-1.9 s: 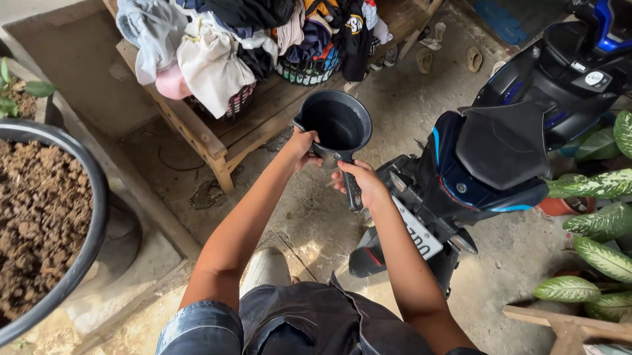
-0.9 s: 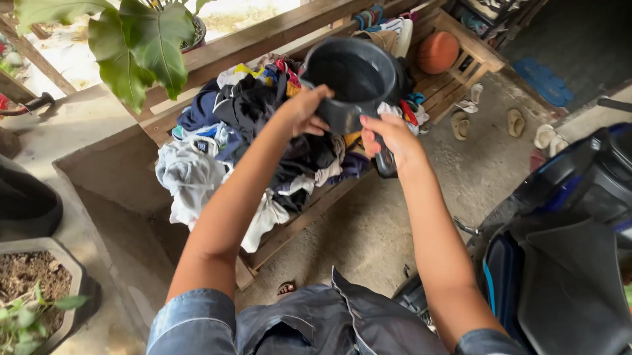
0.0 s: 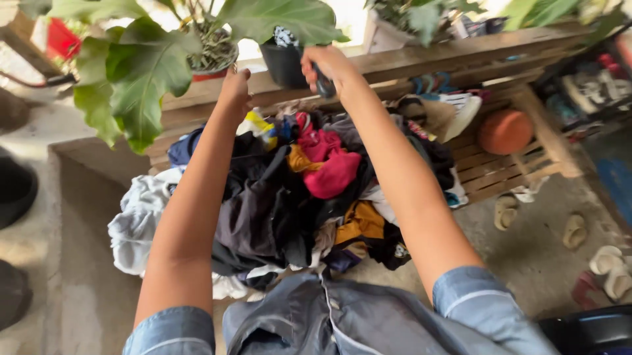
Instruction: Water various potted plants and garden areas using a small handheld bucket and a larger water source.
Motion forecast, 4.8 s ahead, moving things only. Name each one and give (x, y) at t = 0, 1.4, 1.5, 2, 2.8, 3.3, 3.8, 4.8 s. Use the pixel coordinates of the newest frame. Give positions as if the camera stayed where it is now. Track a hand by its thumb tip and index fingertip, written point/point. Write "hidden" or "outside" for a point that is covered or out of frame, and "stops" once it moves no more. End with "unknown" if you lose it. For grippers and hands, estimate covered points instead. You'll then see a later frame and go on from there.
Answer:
black plastic water dipper: (294, 61) (306, 37) (321, 38) (437, 63) (564, 80) (519, 28) outside outside
left hand: (248, 71)/(240, 62) (285, 55)/(285, 68) (301, 53)/(299, 60) (391, 68)/(395, 83) (511, 83)/(509, 101) (469, 37)/(462, 46) (436, 21)/(426, 22) (419, 22)/(407, 21)
right hand: (303, 57)/(310, 64) (309, 26)/(305, 34) (324, 35)/(325, 38) (452, 79)/(455, 82) (586, 104)/(582, 105) (546, 39)/(551, 44) outside outside

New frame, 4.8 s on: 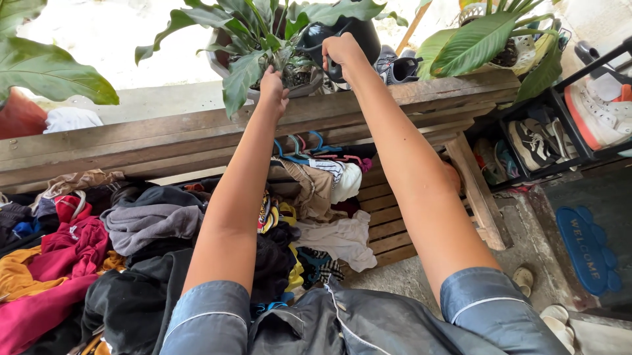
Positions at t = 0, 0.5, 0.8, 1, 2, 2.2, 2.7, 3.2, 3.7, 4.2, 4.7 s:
black plastic water dipper: (341, 37) (357, 58) (419, 74) (464, 86) (606, 68) (602, 47) (600, 32) (595, 32) (599, 37) (603, 77) outside
left hand: (277, 72)/(270, 66) (323, 61)/(322, 69) (363, 80)/(372, 93) (401, 88)/(410, 98) (501, 54)/(491, 51) (508, 41)/(498, 38) (513, 22)/(501, 21) (505, 21)/(494, 20) (506, 28)/(496, 26) (585, 56)/(549, 64) outside/(606, 175)
right hand: (325, 49)/(328, 53) (362, 61)/(366, 68) (434, 94)/(438, 103) (485, 108)/(490, 117) (615, 76)/(616, 82) (603, 52)/(599, 58) (563, 29)/(563, 31) (551, 28)/(555, 26) (560, 31)/(562, 30) (619, 65)/(605, 79) outside

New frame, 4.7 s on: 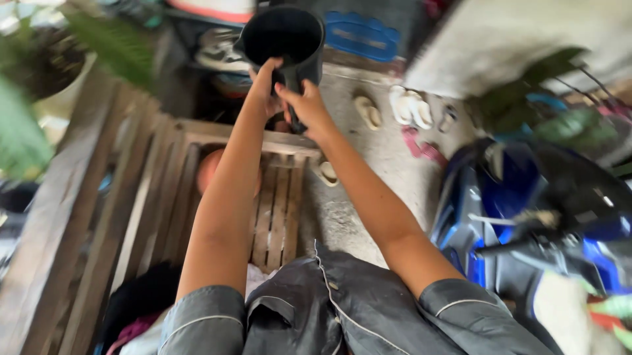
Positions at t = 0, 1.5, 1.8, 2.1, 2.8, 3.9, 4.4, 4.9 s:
black plastic water dipper: (282, 47) outside outside outside outside outside outside outside
left hand: (277, 57)/(262, 63) outside outside outside outside outside outside outside
right hand: (277, 85)/(287, 89) outside outside outside outside outside outside outside

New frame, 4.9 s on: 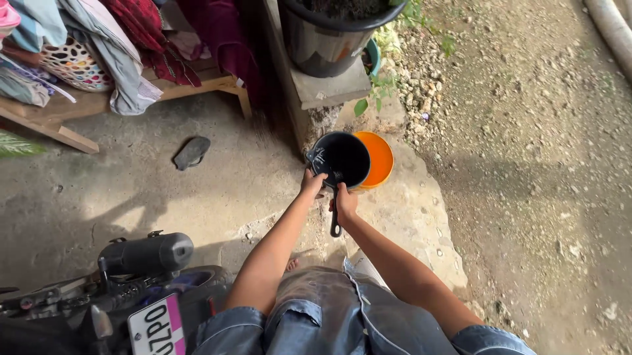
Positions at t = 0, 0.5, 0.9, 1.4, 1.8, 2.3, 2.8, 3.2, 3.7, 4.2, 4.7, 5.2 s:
black plastic water dipper: (340, 162) (373, 137) (397, 126) (396, 123) (392, 127) (380, 129) (358, 146) (355, 151) (361, 150) (355, 151) (364, 133) (401, 107)
left hand: (327, 176)/(318, 170) (359, 149)/(345, 147) (385, 139)/(368, 139) (383, 137)/(364, 137) (379, 140)/(360, 139) (362, 148)/(349, 143) (350, 159)/(340, 157) (353, 164)/(341, 162) (356, 167)/(342, 162) (355, 163)/(343, 158) (358, 143)/(344, 145) (394, 126)/(392, 128)
right hand: (341, 182)/(338, 192) (385, 150)/(385, 160) (412, 136)/(413, 147) (412, 131)/(413, 142) (406, 133)/(407, 143) (393, 132)/(397, 139) (366, 150)/(369, 153) (364, 156)/(368, 158) (360, 159)/(367, 159) (361, 164)/(364, 163) (382, 150)/(384, 150) (429, 127)/(429, 127)

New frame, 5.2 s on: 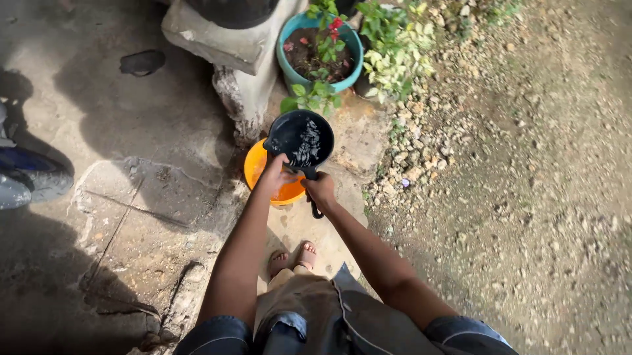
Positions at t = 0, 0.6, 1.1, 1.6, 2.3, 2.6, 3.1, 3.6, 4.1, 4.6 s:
black plastic water dipper: (300, 141) (393, 149) (488, 145) (515, 126) (542, 73) (551, 54) (560, 26) outside outside outside
left hand: (288, 159)/(293, 163) (369, 164)/(372, 147) (459, 154)/(457, 137) (485, 135)/(481, 122) (517, 84)/(510, 74) (532, 63)/(523, 53) (545, 39)/(531, 28) outside outside outside
right hand: (302, 180)/(305, 181) (384, 194)/(386, 199) (483, 187)/(482, 192) (515, 157)/(507, 165) (549, 94)/(540, 103) (561, 74)/(554, 82) (569, 44)/(562, 52) outside outside outside

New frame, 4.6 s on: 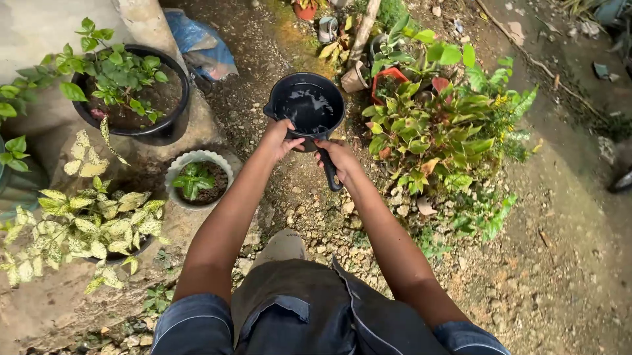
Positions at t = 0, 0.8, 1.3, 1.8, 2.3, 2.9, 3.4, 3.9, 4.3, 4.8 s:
black plastic water dipper: (306, 108) outside outside outside outside outside outside outside outside outside
left hand: (292, 126)/(283, 110) (289, 11)/(275, 6) outside outside outside outside outside outside outside outside
right hand: (318, 142)/(316, 144) (315, 11)/(314, 18) outside outside outside outside outside outside outside outside

